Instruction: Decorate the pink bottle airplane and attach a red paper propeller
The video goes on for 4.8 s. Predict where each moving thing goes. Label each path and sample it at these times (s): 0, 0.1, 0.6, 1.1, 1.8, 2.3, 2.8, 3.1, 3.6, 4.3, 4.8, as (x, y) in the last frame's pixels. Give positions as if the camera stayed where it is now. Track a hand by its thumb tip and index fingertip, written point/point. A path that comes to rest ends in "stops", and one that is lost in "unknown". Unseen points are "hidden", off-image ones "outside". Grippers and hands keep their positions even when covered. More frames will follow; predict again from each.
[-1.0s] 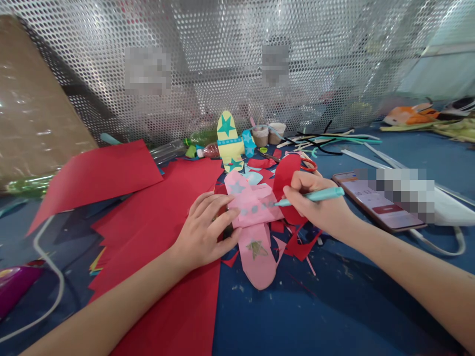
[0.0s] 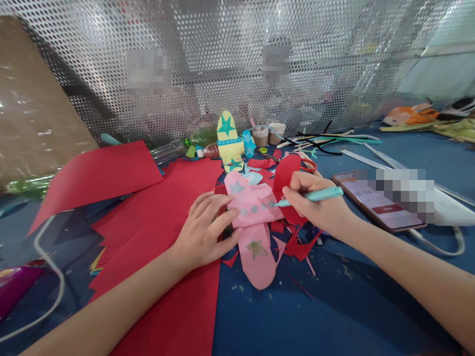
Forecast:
light blue marker: (310, 198) (309, 197) (311, 196) (331, 188) (337, 187) (329, 199) (332, 191) (333, 197) (327, 201) stops
left hand: (236, 225)/(239, 217) (236, 226)/(239, 217) (236, 225)/(239, 217) (236, 225)/(239, 217) (236, 229)/(237, 208) (251, 220)/(245, 204) (278, 226)/(283, 203) (280, 226)/(283, 205) (276, 227)/(282, 207) stops
right hand: (284, 189)/(305, 199) (284, 189)/(305, 199) (286, 189)/(305, 200) (303, 174)/(321, 192) (312, 168)/(317, 190) (297, 186)/(309, 205) (306, 179)/(313, 192) (303, 188)/(318, 196) (298, 193)/(315, 201) stops

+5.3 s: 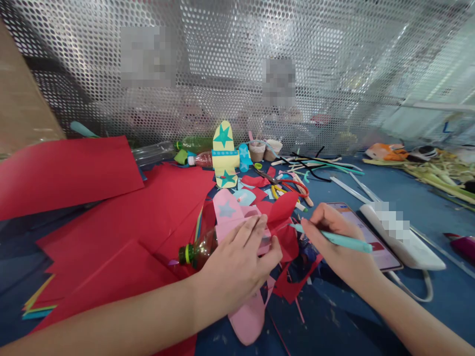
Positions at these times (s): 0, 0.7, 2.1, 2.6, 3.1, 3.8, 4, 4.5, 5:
light blue marker: (331, 237) (326, 250) (326, 246) (326, 247) (326, 238) (329, 241) (328, 241) (322, 244) (324, 245)
right hand: (303, 222)/(320, 235) (298, 235)/(314, 249) (297, 230)/(313, 242) (297, 231)/(312, 243) (298, 223)/(313, 235) (304, 231)/(321, 241) (305, 232)/(323, 241) (294, 232)/(308, 244) (296, 234)/(311, 246)

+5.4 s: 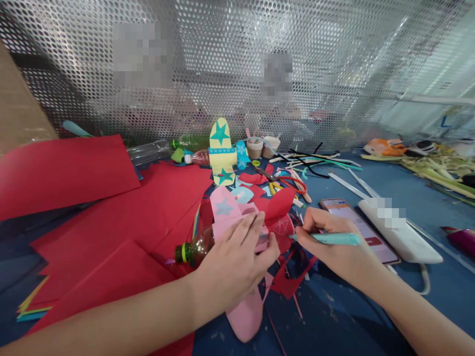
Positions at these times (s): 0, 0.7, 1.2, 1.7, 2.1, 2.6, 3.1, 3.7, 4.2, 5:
light blue marker: (325, 238) (333, 225) (323, 229) (323, 230) (324, 231) (323, 232) (324, 233) (323, 233) (322, 231) (318, 239)
left hand: (261, 260)/(271, 238) (257, 246)/(266, 234) (275, 274)/(276, 247) stops
right hand: (301, 230)/(319, 239) (307, 208)/(314, 223) (296, 219)/(309, 225) (296, 220)/(310, 229) (297, 221)/(312, 230) (298, 221)/(311, 231) (297, 222)/(311, 232) (299, 221)/(312, 232) (299, 220)/(311, 230) (293, 227)/(308, 237)

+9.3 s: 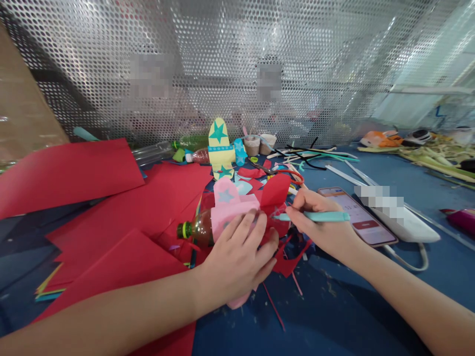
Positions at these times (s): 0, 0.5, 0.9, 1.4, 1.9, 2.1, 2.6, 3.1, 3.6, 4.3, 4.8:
light blue marker: (312, 217) (312, 217) (313, 216) (313, 216) (313, 216) (313, 216) (313, 215) (312, 215) (313, 214) (328, 200) (327, 204)
right hand: (287, 209)/(301, 219) (288, 209)/(303, 219) (289, 210)/(303, 220) (289, 208)/(303, 218) (289, 207)/(303, 218) (289, 207)/(303, 217) (289, 208)/(302, 218) (289, 208)/(302, 218) (288, 206)/(302, 216) (310, 183)/(311, 201) (302, 187)/(308, 204)

